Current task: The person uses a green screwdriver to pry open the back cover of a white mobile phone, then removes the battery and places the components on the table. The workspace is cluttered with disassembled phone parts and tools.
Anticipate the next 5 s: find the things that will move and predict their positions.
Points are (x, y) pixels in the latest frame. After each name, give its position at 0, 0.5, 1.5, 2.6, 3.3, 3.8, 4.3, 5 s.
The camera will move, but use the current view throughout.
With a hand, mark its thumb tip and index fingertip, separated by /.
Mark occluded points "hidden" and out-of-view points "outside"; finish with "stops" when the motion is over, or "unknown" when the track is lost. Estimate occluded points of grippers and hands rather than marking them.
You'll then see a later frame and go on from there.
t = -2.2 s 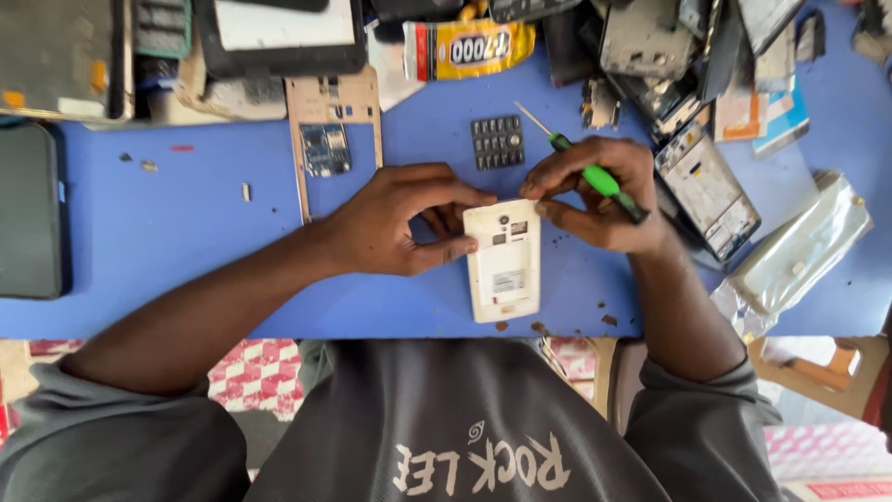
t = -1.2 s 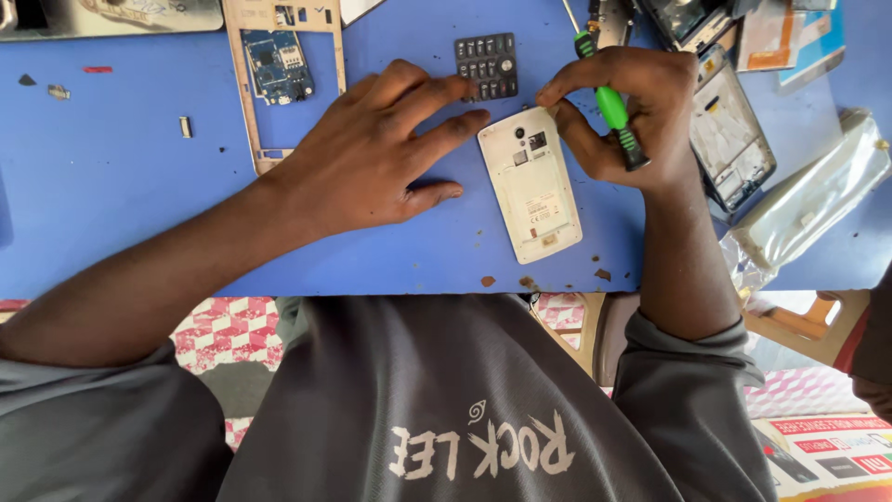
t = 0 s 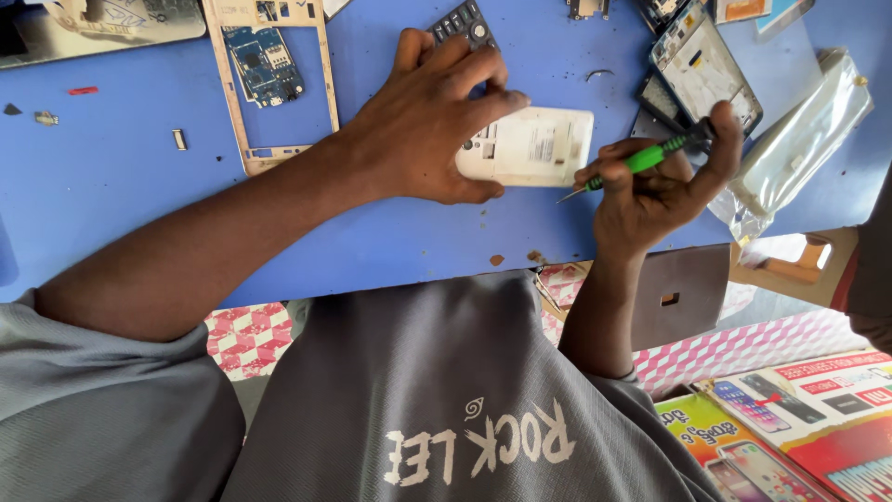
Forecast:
white mobile phone: (524, 146) (485, 152) (583, 168) (596, 196) (605, 197) (601, 195) (581, 209) (587, 207)
green and black screwdriver: (644, 159) (538, 228) (667, 193) (654, 239) (664, 237) (653, 241) (642, 245) (648, 240)
black phone keypad: (463, 29) (537, 113) stops
left hand: (488, 201)/(516, 106) (436, 229)/(486, 119) (531, 239)/(592, 130) (548, 258)/(614, 159) (552, 258)/(623, 159) (548, 254)/(621, 157) (533, 267)/(601, 172) (538, 265)/(605, 169)
right hand: (608, 168)/(720, 128) (509, 215)/(578, 238) (626, 185)/(737, 191) (645, 238)/(693, 241) (673, 240)/(719, 247) (663, 245)/(671, 241) (647, 250)/(690, 249) (646, 250)/(702, 254)

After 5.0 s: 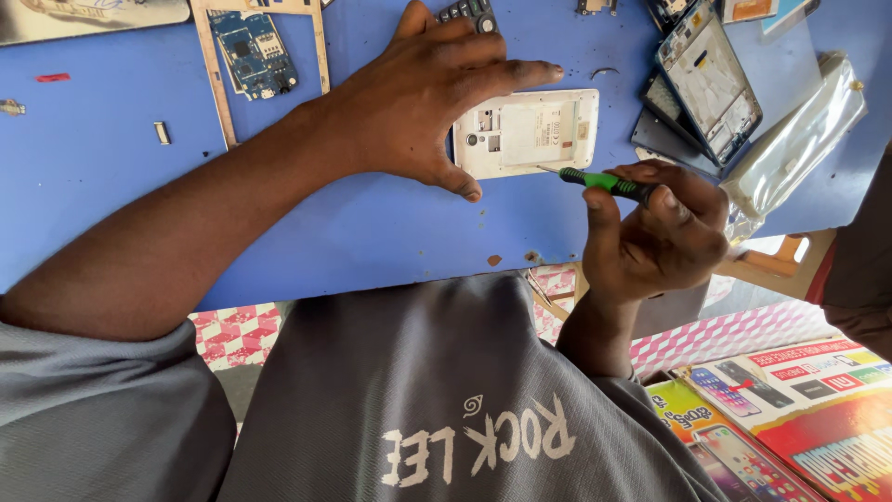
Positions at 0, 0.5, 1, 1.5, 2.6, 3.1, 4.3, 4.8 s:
white mobile phone: (525, 134) (529, 138) (543, 142) (557, 144) (569, 145) (575, 146) (580, 151) (582, 150)
green and black screwdriver: (601, 181) (605, 187) (627, 175) (650, 182) (659, 193) (660, 189) (694, 184) (682, 174)
left hand: (461, 215)/(550, 74) (464, 218)/(551, 79) (481, 217)/(567, 86) (495, 217)/(582, 92) (511, 216)/(594, 97) (519, 214)/(601, 99) (536, 216)/(585, 131) (537, 214)/(592, 125)
right hand: (597, 197)/(671, 200) (616, 182)/(687, 185) (596, 200)/(696, 187) (655, 179)/(735, 182) (672, 192)/(744, 198) (656, 202)/(735, 205) (682, 179)/(774, 187) (673, 173)/(762, 174)

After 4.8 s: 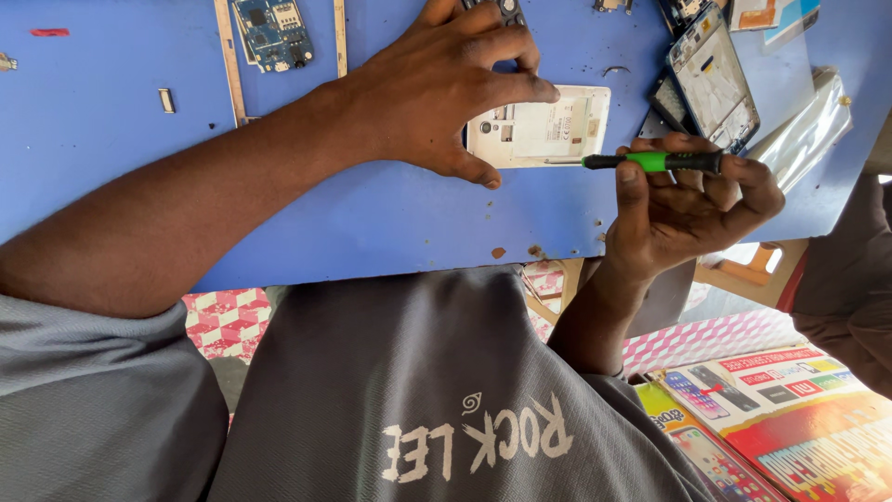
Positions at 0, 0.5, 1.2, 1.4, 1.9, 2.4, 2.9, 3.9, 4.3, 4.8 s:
green and black screwdriver: (645, 162) (644, 159) (664, 151) (665, 145) (654, 165) (654, 171) (592, 194) (573, 171) (573, 170) (617, 212)
left hand: (481, 197)/(548, 94) (479, 193)/(546, 89) (528, 188)/(541, 136) (532, 168)/(523, 151) (500, 70)/(494, 57) (485, 74)/(497, 40) (468, 193)/(539, 75) (482, 189)/(562, 81) (481, 187)/(551, 82) (514, 163)/(511, 104)
right hand: (636, 160)/(735, 166) (633, 155)/(729, 165) (659, 153)/(764, 156) (661, 146)/(772, 146) (651, 164)/(733, 168) (657, 161)/(704, 174) (562, 194)/(588, 168) (538, 160)/(551, 140) (535, 159)/(548, 141) (587, 196)/(611, 180)

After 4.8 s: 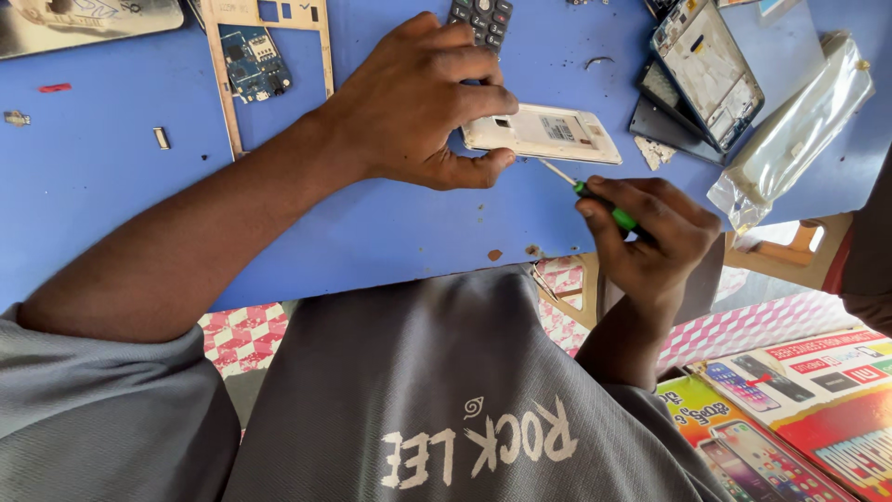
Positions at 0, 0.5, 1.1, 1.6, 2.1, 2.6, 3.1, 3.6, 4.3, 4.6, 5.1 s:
white mobile phone: (541, 134) (547, 131) (561, 123) (565, 120) (562, 116) (548, 107) (564, 105) (577, 105) (611, 75) (616, 72) (615, 85)
green and black screwdriver: (613, 211) (604, 208) (605, 199) (609, 195) (641, 196) (661, 195) (655, 189) (676, 205) (695, 169) (689, 167) (755, 184)
left hand: (502, 169)/(496, 111) (514, 163)/(500, 112) (490, 136)/(521, 106) (497, 137)/(521, 106) (486, 132)/(536, 102) (471, 137)/(534, 104) (491, 122)/(544, 94) (504, 127)/(552, 96) (546, 126)/(599, 67) (565, 133)/(593, 65) (523, 131)/(601, 84)
right hand: (581, 196)/(604, 178) (572, 189)/(592, 172) (575, 178)/(597, 163) (576, 174)/(601, 161) (614, 172)/(633, 161) (635, 172)/(652, 163) (641, 165)/(654, 164) (666, 177)/(670, 172) (686, 136)/(692, 139) (676, 136)/(695, 132) (723, 150)/(744, 137)

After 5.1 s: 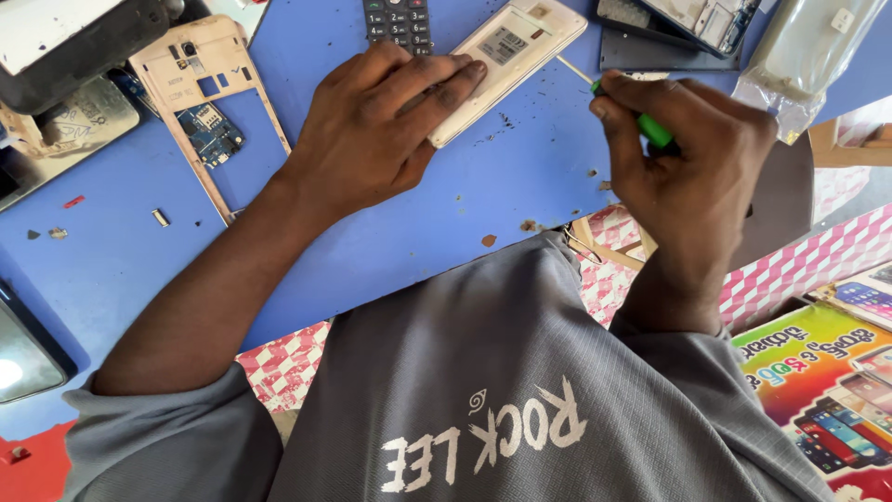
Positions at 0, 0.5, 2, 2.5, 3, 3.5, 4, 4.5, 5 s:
white mobile phone: (502, 61) (489, 77) (456, 158) (457, 159) (457, 157) (461, 147) (467, 137) (470, 133) (473, 140)
green and black screwdriver: (641, 120) (591, 148) (584, 186) (594, 210) (594, 207) (614, 196) (629, 183) (633, 187) (621, 191)
left hand: (435, 128)/(473, 72) (433, 143)/(462, 88) (412, 193)/(460, 178) (389, 190)/(452, 162) (379, 185)/(450, 158) (385, 168)/(451, 143) (386, 158)/(456, 133) (393, 155)/(456, 128) (391, 161)/(458, 138)
right hand: (603, 96)/(616, 79) (573, 114)/(586, 111) (554, 198)/(561, 189) (554, 203)/(569, 193) (552, 195)/(573, 186) (574, 182)/(594, 166) (595, 169)/(613, 162) (590, 165)/(615, 160) (585, 169)/(605, 167)

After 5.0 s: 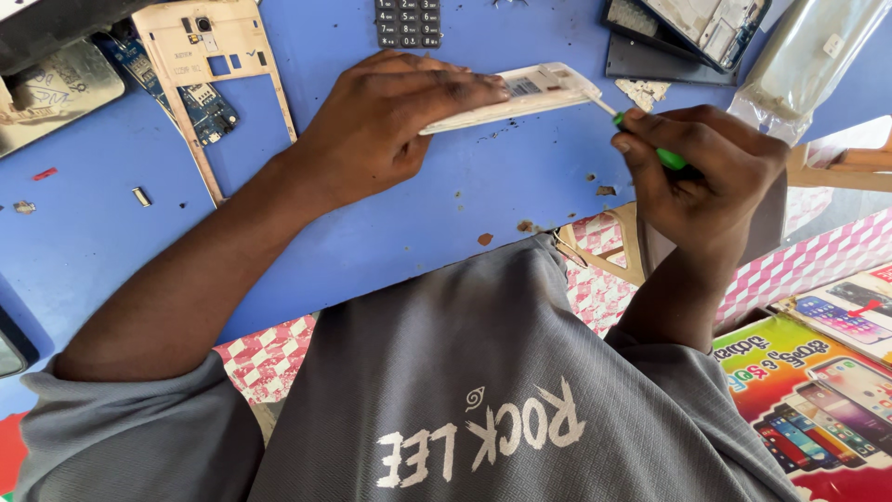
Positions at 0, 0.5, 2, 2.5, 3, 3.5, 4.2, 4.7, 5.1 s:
white mobile phone: (510, 95) (513, 91) (505, 68) (508, 73) (509, 86) (517, 81) (494, 93) (485, 87) (476, 91)
green and black screwdriver: (658, 149) (646, 156) (648, 165) (656, 160) (640, 174) (650, 149) (627, 158) (583, 140) (595, 178)
left hand: (422, 116)/(497, 90) (427, 115)/(499, 84) (416, 94)/(473, 68) (420, 95)/(476, 70) (445, 121)/(487, 96) (427, 124)/(491, 89) (488, 177)/(476, 102) (478, 150)/(457, 106) (467, 121)/(450, 94)
right hand: (622, 127)/(643, 125) (603, 132)/(626, 127) (619, 145)/(635, 124) (624, 134)/(635, 113) (630, 126)/(615, 101) (626, 121)/(633, 105) (598, 133)/(602, 115) (584, 142)/(590, 124) (572, 148)/(581, 123)

